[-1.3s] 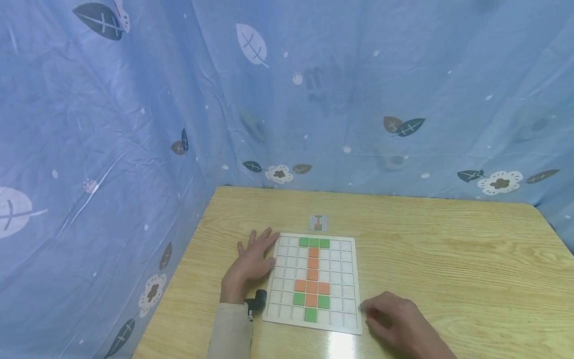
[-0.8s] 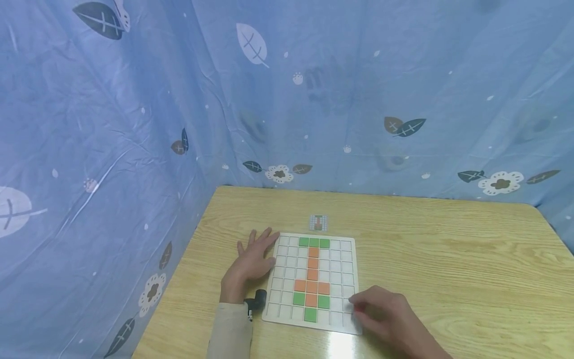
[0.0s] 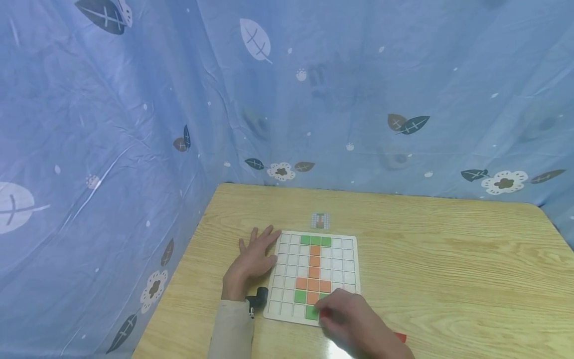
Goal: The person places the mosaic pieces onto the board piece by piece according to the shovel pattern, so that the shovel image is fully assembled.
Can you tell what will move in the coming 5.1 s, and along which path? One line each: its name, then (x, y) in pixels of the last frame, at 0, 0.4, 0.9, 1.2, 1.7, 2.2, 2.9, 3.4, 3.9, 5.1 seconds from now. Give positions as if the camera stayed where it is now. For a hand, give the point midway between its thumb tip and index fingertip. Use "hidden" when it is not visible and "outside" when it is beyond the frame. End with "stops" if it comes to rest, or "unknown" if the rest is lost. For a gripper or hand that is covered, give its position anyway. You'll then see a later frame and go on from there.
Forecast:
red quarter-circle mosaic piece: (401, 337) (401, 337) (401, 337) (401, 337) (399, 337) (398, 336) (391, 330) (386, 326) (388, 324) (316, 304)
right hand: (322, 320) (321, 319) (320, 317) (321, 316) (353, 318) (394, 336) (390, 336) (384, 326) (387, 327) (315, 312)

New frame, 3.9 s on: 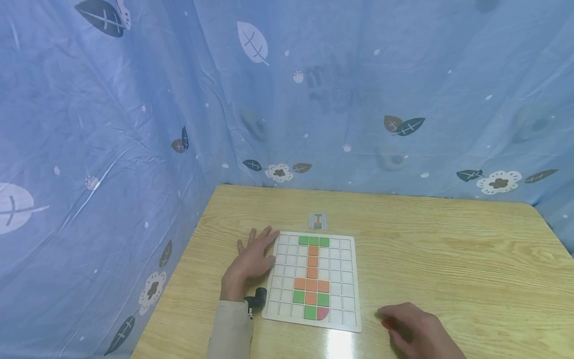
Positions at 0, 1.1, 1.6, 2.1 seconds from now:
red quarter-circle mosaic piece: (386, 323) (314, 303) (299, 306) hidden
right hand: (384, 326) (313, 311) (301, 316) (298, 317)

